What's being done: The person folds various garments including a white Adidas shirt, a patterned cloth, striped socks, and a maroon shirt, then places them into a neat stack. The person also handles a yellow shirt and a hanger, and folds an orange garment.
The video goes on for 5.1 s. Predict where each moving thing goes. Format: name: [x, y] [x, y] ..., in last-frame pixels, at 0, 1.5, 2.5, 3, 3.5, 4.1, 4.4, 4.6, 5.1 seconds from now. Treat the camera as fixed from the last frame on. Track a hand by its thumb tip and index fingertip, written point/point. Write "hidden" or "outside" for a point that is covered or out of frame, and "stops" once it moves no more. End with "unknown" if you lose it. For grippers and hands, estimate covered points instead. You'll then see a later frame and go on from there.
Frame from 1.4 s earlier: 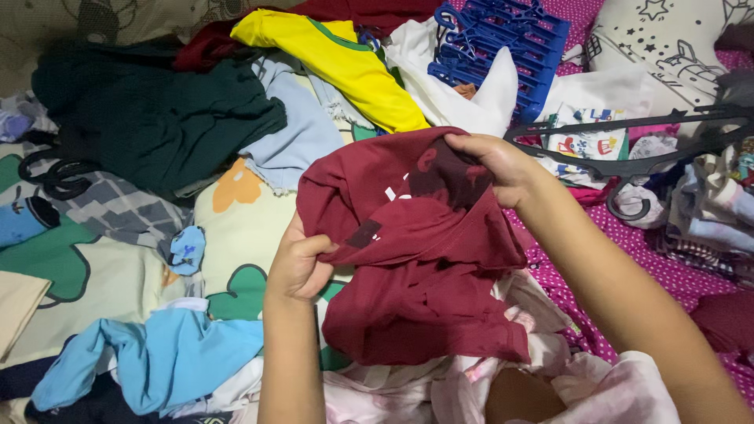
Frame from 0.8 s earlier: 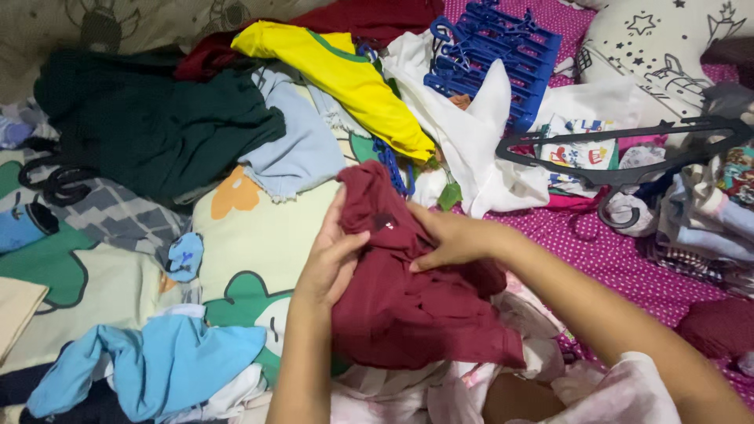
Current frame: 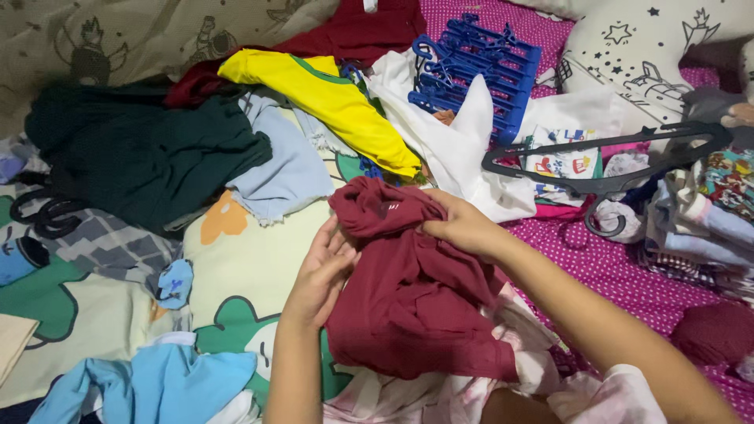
maroon shirt: [412, 280] [354, 291] hidden hidden hidden hidden hidden hidden hidden
yellow shirt with green trim: [330, 104] [330, 104] [330, 104] [330, 104] [330, 104] [330, 104] [330, 104] [330, 104] [293, 90]
left hand: [352, 253]/[343, 210] [337, 333]/[275, 260] unknown
right hand: [421, 229]/[407, 196] [334, 227]/[308, 184] unknown

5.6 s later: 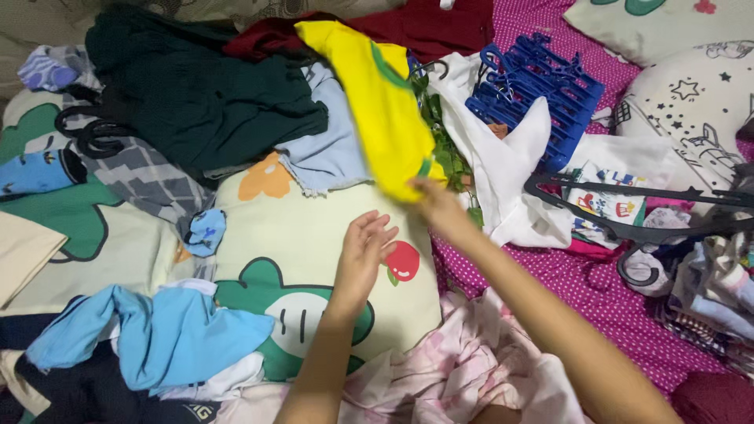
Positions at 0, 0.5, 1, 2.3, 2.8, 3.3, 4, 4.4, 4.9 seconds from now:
yellow shirt with green trim: [383, 112] [387, 175] [442, 193] [439, 199] [387, 192] [391, 190] [376, 198] [384, 186] [400, 207]
thin black hanger: [437, 69] [469, 108] [505, 153] [416, 241] [414, 271] [420, 268] [383, 259] [384, 242] [441, 172]
left hand: [377, 229]/[378, 214] [379, 230]/[381, 216] [434, 254]/[420, 227] [437, 282]/[418, 268] [402, 256]/[376, 211] [391, 242]/[383, 226] [302, 213]/[298, 213] [402, 247]/[401, 239] [442, 273]/[439, 248]
right hand: [415, 205]/[412, 185] [415, 272]/[403, 252] [457, 211]/[453, 189] [408, 250]/[432, 175] [420, 274]/[386, 226] [405, 268]/[399, 232] [422, 295]/[395, 260] [395, 270]/[377, 223] [454, 226]/[455, 168]

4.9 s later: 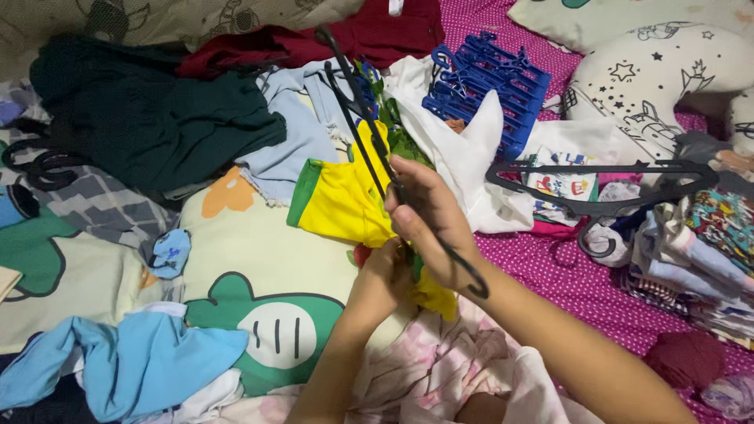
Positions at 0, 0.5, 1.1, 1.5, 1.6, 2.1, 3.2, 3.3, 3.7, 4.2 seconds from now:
yellow shirt with green trim: [359, 206] [386, 219] [397, 238] [392, 236] [388, 233] [394, 236] [400, 231] [397, 228] [398, 228] [406, 238]
thin black hanger: [383, 165] [465, 131] [473, 135] [462, 125] [466, 120] [489, 115] [490, 120] [503, 129] [502, 134] [491, 145]
left hand: [408, 266]/[404, 242] [416, 253]/[420, 238] [415, 264]/[425, 250] [403, 252]/[384, 223] [401, 251]/[381, 227] [413, 262]/[403, 241] [417, 273]/[413, 257] [433, 296]/[437, 269] [435, 293]/[423, 244] [403, 246]/[390, 237]
right hand: [401, 215]/[396, 160] [495, 178]/[492, 120] [484, 219]/[473, 204] [469, 164]/[477, 130] [455, 165]/[468, 124] [493, 147]/[500, 150] [500, 146]/[504, 157] [504, 144]/[510, 154] [512, 149]/[517, 163] [491, 181]/[496, 188]

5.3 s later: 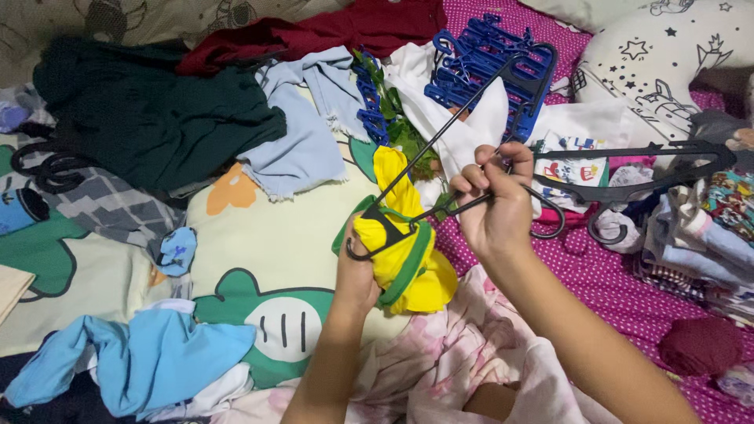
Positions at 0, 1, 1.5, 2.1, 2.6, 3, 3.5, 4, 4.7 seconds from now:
yellow shirt with green trim: [403, 241] [410, 237] [404, 232] [414, 228] [423, 222] [414, 223] [421, 235] [406, 226] [381, 229]
thin black hanger: [471, 159] [492, 147] [464, 144] [556, 124] [642, 169] [682, 130] [480, 173] [406, 94] [406, 94]
wide black hanger: [619, 173] [619, 173] [619, 173] [619, 173] [619, 173] [654, 125] [437, 186] [419, 59] [419, 59]
left hand: [365, 226]/[376, 215] [377, 225]/[383, 222] [422, 248]/[437, 235] [419, 241]/[405, 222] [434, 244]/[427, 219] [423, 241]/[420, 221] [418, 238]/[412, 212] [402, 237]/[397, 203] [351, 222]/[323, 182]
right hand: [491, 161]/[514, 147] [530, 159]/[554, 157] [480, 175]/[491, 174] [536, 151]/[513, 123] [566, 200]/[551, 172] [583, 160]/[571, 114] [464, 202]/[419, 164] [444, 131]/[436, 89] [404, 235]/[395, 198]

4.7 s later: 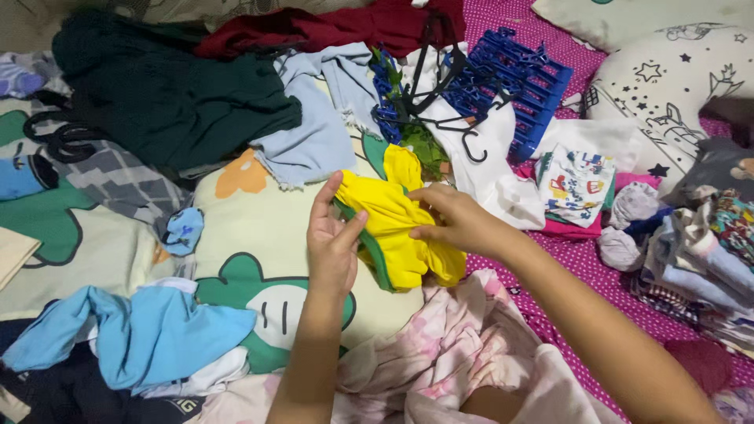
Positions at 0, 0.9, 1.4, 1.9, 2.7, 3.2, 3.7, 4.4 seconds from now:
yellow shirt with green trim: [398, 226] [400, 231] [459, 225] stops
thin black hanger: [442, 112] [461, 105] outside outside hidden hidden hidden hidden
left hand: [366, 217]/[342, 176] [352, 224]/[337, 202] [432, 186]/[404, 136] outside outside outside [489, 173]/[488, 162] [407, 169]/[394, 155]
right hand: [414, 235]/[408, 198] [473, 162]/[480, 144] outside unknown

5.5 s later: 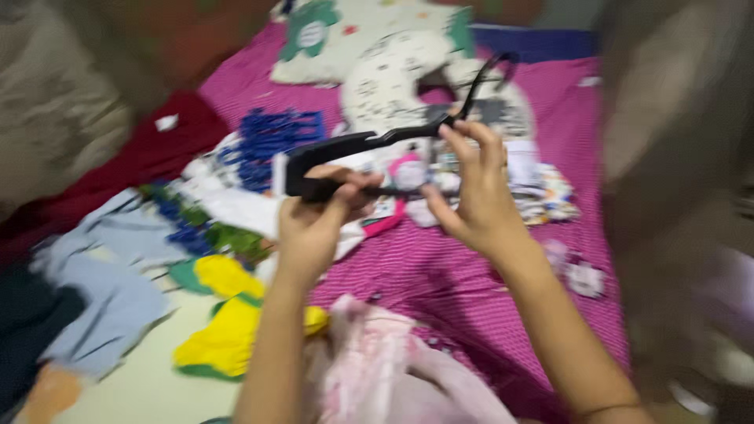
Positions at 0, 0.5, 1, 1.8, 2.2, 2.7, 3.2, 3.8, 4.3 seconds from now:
wide black hanger: [401, 147] [742, 76] outside outside outside hidden hidden hidden hidden
white garment: [253, 206] [253, 206] [253, 206] [253, 206] [253, 206] [253, 206] [280, 208] [276, 212] [269, 209]
left hand: [348, 185]/[354, 179] [629, 90]/[633, 64] [743, 91]/outside [670, 131]/[673, 49] [504, 174]/[493, 131] [214, 273]/[213, 255] [171, 320]/[172, 301] [169, 334]/[178, 316] [170, 344]/[180, 324]
right hand: [424, 195]/[443, 137] [648, 172]/outside outside [663, 129]/outside [491, 149]/[524, 109] [306, 207]/[288, 185] [269, 217]/[255, 200] [241, 200]/[247, 200] [238, 182]/[246, 184]

